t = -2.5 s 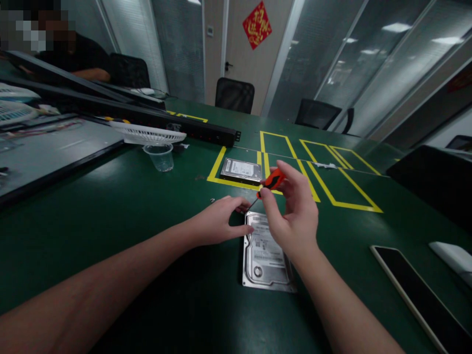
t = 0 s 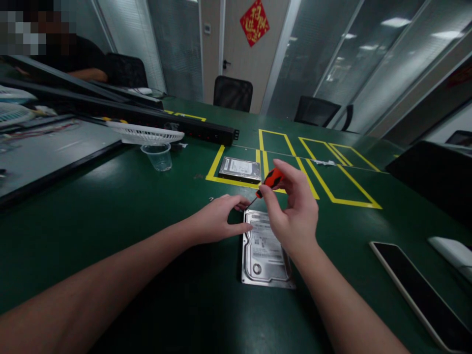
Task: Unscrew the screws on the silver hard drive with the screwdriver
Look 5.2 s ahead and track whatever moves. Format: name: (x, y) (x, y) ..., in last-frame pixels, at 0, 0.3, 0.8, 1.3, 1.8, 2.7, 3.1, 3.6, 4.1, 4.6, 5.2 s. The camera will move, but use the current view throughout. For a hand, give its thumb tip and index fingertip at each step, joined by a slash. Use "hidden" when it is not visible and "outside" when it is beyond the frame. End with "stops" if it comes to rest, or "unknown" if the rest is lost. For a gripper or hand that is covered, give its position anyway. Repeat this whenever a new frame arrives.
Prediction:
right hand: (263, 189)/(273, 160) (270, 188)/(273, 158) (268, 190)/(273, 160) (271, 188)/(278, 160) (274, 188)/(274, 159) (265, 188)/(273, 163) (266, 188)/(276, 163) (265, 189)/(272, 164) (267, 189)/(279, 165) (268, 188)/(277, 162) (265, 190)/(276, 165)

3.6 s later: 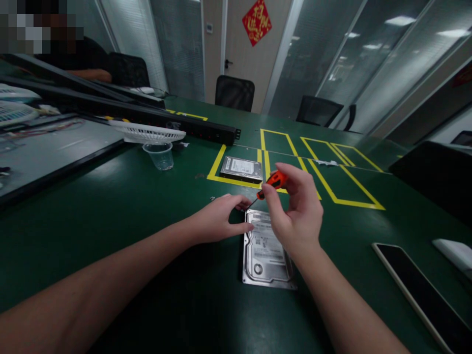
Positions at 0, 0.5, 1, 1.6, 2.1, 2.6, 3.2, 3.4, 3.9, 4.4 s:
right hand: (268, 189)/(274, 164) (269, 188)/(282, 165) (270, 188)/(280, 162) (267, 190)/(278, 164) (268, 187)/(283, 163) (274, 187)/(284, 166) (275, 186)/(283, 163) (283, 186)/(279, 159) (273, 187)/(280, 162) (276, 185)/(280, 165)

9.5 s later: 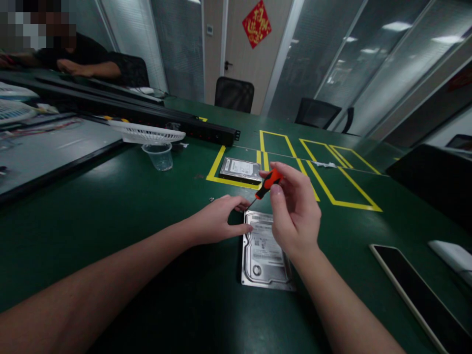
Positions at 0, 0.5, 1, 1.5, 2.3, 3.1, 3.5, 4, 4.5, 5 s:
right hand: (273, 193)/(274, 166) (279, 191)/(276, 167) (279, 192)/(277, 167) (281, 191)/(277, 166) (271, 189)/(278, 170) (269, 191)/(278, 166) (273, 190)/(277, 168) (280, 190)/(279, 166) (284, 191)/(278, 167) (278, 191)/(278, 168)

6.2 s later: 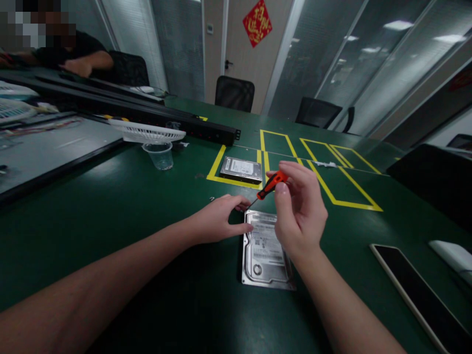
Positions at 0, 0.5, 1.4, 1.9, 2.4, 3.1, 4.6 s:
right hand: (278, 190)/(278, 167) (279, 188)/(276, 165) (271, 189)/(276, 168) (269, 190)/(277, 168) (271, 191)/(275, 167) (268, 190)/(277, 166) (276, 190)/(279, 164)

